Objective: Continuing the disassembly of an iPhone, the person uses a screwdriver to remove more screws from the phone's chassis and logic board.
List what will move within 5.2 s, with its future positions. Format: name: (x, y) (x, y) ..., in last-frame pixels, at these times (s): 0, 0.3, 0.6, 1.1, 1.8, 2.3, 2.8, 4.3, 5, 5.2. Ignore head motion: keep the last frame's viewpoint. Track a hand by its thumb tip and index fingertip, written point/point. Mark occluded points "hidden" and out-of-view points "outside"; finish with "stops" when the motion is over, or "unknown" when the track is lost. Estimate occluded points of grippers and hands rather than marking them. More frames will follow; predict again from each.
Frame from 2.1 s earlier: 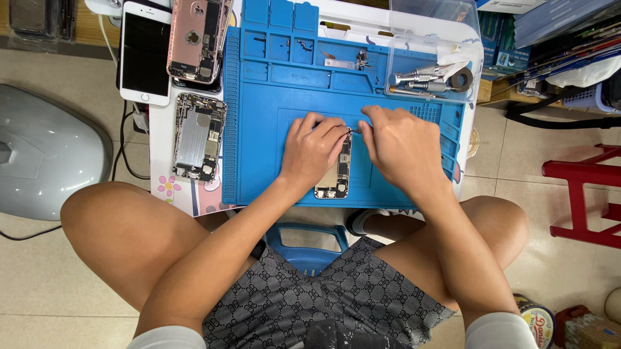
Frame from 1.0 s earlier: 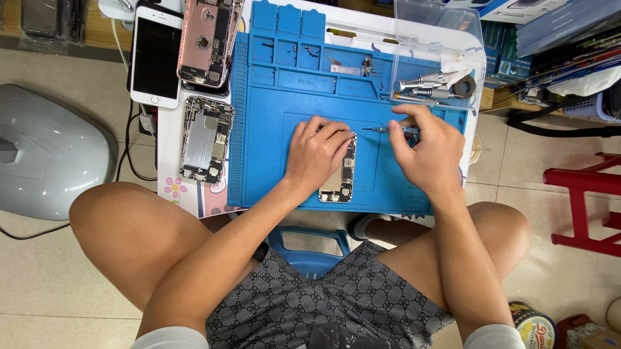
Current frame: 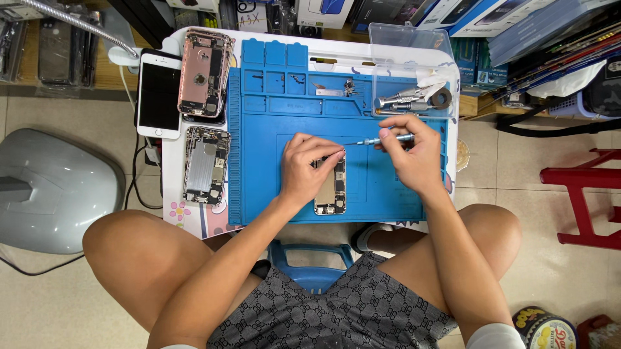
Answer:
blue precision screwdriver: (384, 140) (465, 106) (461, 106) (453, 108) (451, 106) (450, 108) (449, 106) hidden hidden hidden
silver precision screwdriver: (402, 97) (402, 97) (402, 97) (402, 97) (402, 97) (402, 97) (402, 97) (399, 88) (400, 80) (404, 77)
left hand: (341, 152)/(344, 150) (343, 154)/(345, 152) (344, 154)/(348, 153) (305, 138)/(307, 136) (301, 146)/(300, 140) (301, 145)/(300, 137) (311, 140)/(314, 135) (317, 137)/(310, 141) (314, 131)/(322, 139) (311, 131)/(319, 139)
right hand: (382, 129)/(379, 125) (452, 102)/(460, 96) (461, 113)/(466, 105) (450, 110)/(454, 100) (448, 110)/(454, 103) (445, 110)/(453, 104) (445, 108)/(457, 97) (415, 102)/(401, 99) (400, 97)/(398, 92) (401, 98)/(399, 88)

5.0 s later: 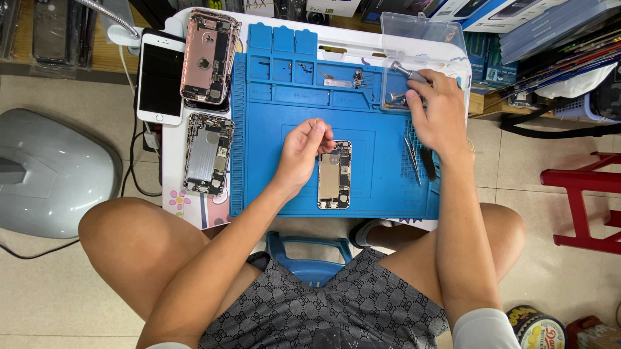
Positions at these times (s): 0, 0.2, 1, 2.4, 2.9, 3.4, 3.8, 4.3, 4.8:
silver precision screwdriver: (411, 75) (416, 71) (400, 119) (374, 143) (375, 140) (384, 135) (381, 129) (373, 135) (371, 136)
left hand: (321, 124)/(329, 132) (318, 124)/(327, 133) (322, 136)/(332, 141) (334, 144)/(343, 148) (331, 141)/(343, 145) (336, 146)/(343, 147) (350, 183)/(345, 157) stops
right hand: (412, 92)/(409, 87) (412, 93)/(411, 83) (384, 129)/(392, 111) (360, 142)/(373, 136) (363, 140)/(375, 134) (372, 133)/(384, 128) (366, 128)/(375, 123) (357, 133)/(368, 128) (355, 135)/(365, 130)

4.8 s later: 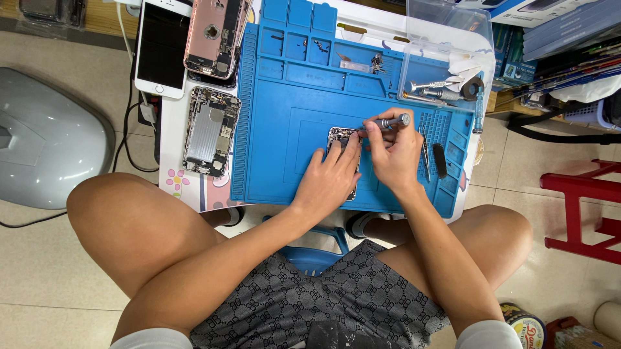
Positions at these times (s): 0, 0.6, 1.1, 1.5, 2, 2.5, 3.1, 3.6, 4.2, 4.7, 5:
silver precision screwdriver: (385, 125) (385, 125) (384, 125) (383, 125) (385, 122) (387, 123) (399, 124) (401, 126) (403, 127) stops
left hand: (359, 172)/(358, 145) (359, 173)/(358, 145) (359, 173)/(358, 145) (360, 173)/(358, 145) (359, 174)/(358, 146) (345, 141)/(347, 126) (356, 136)/(357, 128) (356, 138)/(359, 135) stops
right hand: (371, 123)/(382, 119) (370, 124)/(381, 120) (368, 124)/(380, 118) (368, 124)/(379, 118) (373, 123)/(383, 118) (374, 122)/(384, 117) (387, 123)/(395, 117) (392, 123)/(398, 117) (393, 125)/(401, 119) stops

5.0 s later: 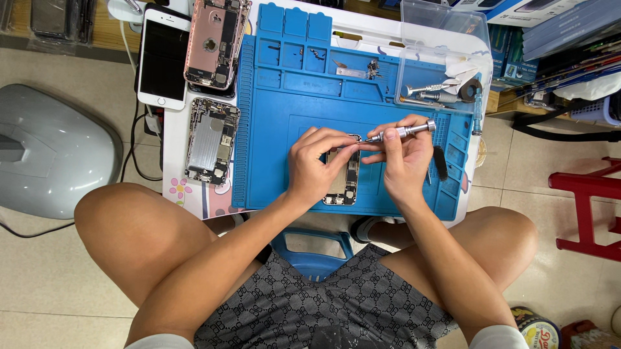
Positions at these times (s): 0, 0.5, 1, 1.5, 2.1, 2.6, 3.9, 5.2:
silver precision screwdriver: (402, 132) (400, 132) (404, 129) (387, 129) (380, 132) (377, 133) (380, 130) (392, 131)
left hand: (357, 143)/(358, 142) (357, 144)/(357, 142) (357, 150)/(353, 142) (362, 183)/(357, 154) (361, 183)/(358, 154) (362, 183)/(358, 154) (361, 183)/(358, 154) (349, 151)/(353, 145)
right hand: (390, 129)/(399, 125) (390, 130)/(399, 125) (395, 125)/(405, 121) (370, 126)/(383, 124) (367, 129)/(378, 125) (362, 130)/(373, 126) (365, 130)/(377, 126) (384, 128)/(392, 123)

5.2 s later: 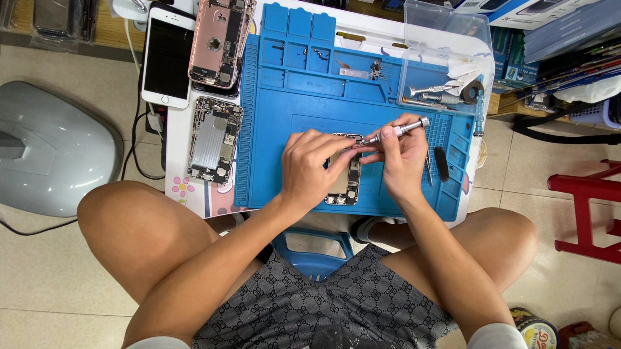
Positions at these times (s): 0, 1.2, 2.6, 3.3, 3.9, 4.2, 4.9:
silver precision screwdriver: (395, 131) (397, 132) (382, 131) (376, 131) stops
left hand: (352, 150)/(355, 144) (353, 147)/(357, 145) (359, 177)/(356, 160) stops
right hand: (387, 128)/(394, 123) (388, 130)/(396, 126) (368, 129)/(382, 126) (361, 128)/(375, 127) stops

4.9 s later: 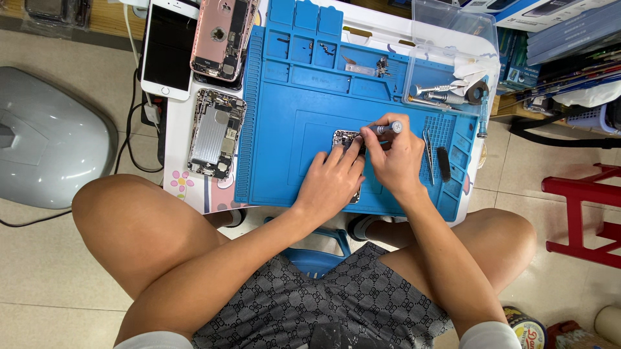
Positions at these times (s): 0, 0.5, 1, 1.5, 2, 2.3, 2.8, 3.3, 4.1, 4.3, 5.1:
silver precision screwdriver: (380, 130) (380, 130) (378, 130) (375, 131) (376, 131) (378, 122) (393, 122) (419, 124) (404, 136) (404, 137) (407, 141)
left hand: (362, 176)/(360, 158) (362, 175)/(360, 158) (361, 175)/(360, 158) (362, 176)/(359, 159) (362, 176)/(361, 159) (363, 176)/(361, 158) (363, 175)/(361, 158) (365, 173)/(364, 158) (363, 150)/(364, 149) stops
right hand: (366, 127)/(380, 125) (365, 127)/(381, 126) (364, 127)/(378, 124) (362, 129)/(375, 126) (363, 130)/(378, 127) (362, 128)/(375, 113) (373, 123)/(395, 114) (405, 116)/(429, 102) (392, 124)/(413, 123) (392, 123)/(415, 124) (386, 130)/(420, 130)

